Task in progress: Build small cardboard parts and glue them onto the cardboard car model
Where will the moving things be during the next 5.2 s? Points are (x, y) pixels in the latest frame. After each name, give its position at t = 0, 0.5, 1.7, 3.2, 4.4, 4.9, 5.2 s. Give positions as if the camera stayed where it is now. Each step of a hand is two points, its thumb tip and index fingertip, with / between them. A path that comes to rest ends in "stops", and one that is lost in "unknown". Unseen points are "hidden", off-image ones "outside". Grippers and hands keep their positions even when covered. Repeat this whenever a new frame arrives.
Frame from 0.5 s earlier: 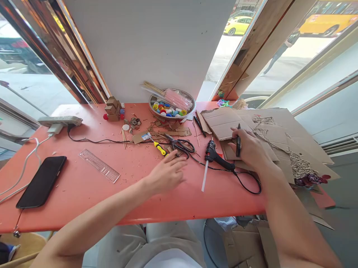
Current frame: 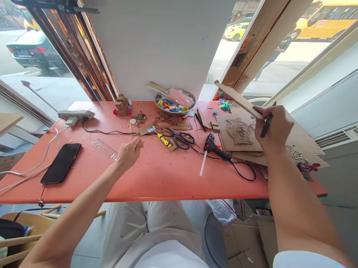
black marker pen: (218, 142) (195, 153) (203, 136) (193, 142) (186, 156) (217, 135) (211, 138)
plain rectangular cardboard sheet: (196, 128) (166, 138) (161, 147) (153, 153) (160, 183) (183, 146) (177, 148)
clear plastic ruler: (107, 150) (107, 150) (107, 150) (107, 150) (113, 154) (108, 171) (102, 183)
left hand: (144, 142)/(140, 149) (150, 128)/(151, 128) (145, 137)/(146, 134) (125, 121)/(139, 138) (119, 154)/(124, 148) (114, 194)/(120, 171) (102, 198)/(116, 185)

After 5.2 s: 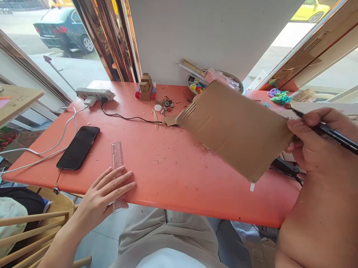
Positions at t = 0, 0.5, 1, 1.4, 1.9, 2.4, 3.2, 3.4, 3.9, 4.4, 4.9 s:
black marker pen: (294, 143) (274, 148) (220, 159) (214, 176) (192, 162) (215, 152) (210, 156) (195, 162) (199, 167) (206, 168) (207, 162)
plain rectangular cardboard sheet: (216, 147) (202, 150) (174, 175) (174, 177) (174, 177) (174, 177) (174, 177) (174, 177) (174, 177) (174, 177) (167, 175)
clear plastic ruler: (118, 175) (110, 174) (139, 173) (162, 171) (165, 168) (206, 142) (182, 156) (171, 155) (173, 154) (187, 152) (192, 148)
left hand: (118, 193)/(135, 181) (110, 180)/(122, 173) unknown

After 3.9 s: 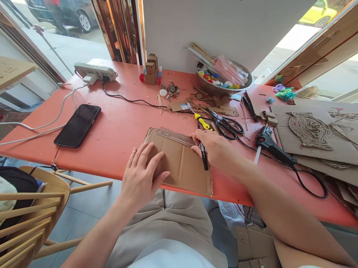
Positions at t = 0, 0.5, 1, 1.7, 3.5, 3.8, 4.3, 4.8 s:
black marker pen: (203, 153) (209, 155) (210, 149) (215, 150) (211, 142) stops
plain rectangular cardboard sheet: (179, 160) (179, 160) (170, 159) (168, 164) (167, 175) (169, 169) (182, 142) (191, 128)
clear plastic ruler: (178, 138) (192, 137) (198, 134) (212, 144) (218, 148) stops
black-handled scissors: (225, 124) (225, 124) (225, 124) (225, 124) hidden (232, 120) (233, 120) (248, 115)
left hand: (160, 167)/(161, 154) (156, 162)/(155, 143) (163, 151)/(164, 130) (161, 150)/(153, 135) (169, 159)/(158, 143) (171, 154)/(161, 140) (183, 119)/(159, 122) (183, 97)/(172, 110)
right hand: (194, 146)/(195, 146) (201, 147)/(197, 144) (204, 144)/(199, 136) (216, 143)/(205, 136) unknown

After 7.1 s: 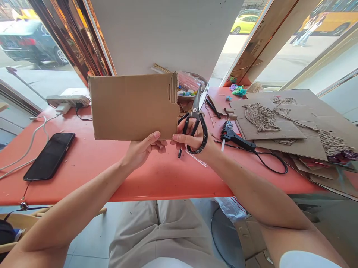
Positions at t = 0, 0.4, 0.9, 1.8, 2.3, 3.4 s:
plain rectangular cardboard sheet: (134, 106) (116, 111) (104, 111) (108, 112) (112, 112) (122, 117)
black-handled scissors: (196, 119) (178, 133) (170, 139) (172, 139) hidden (179, 134)
left hand: (166, 133)/(163, 139) (153, 120)/(148, 131) (155, 121)/(151, 136) (157, 124)/(152, 140) (161, 128)/(155, 143) (167, 137)/(161, 151)
right hand: (167, 138)/(178, 131) (172, 137)/(165, 146) (164, 142)/(163, 151) (155, 137)/(170, 150) unknown

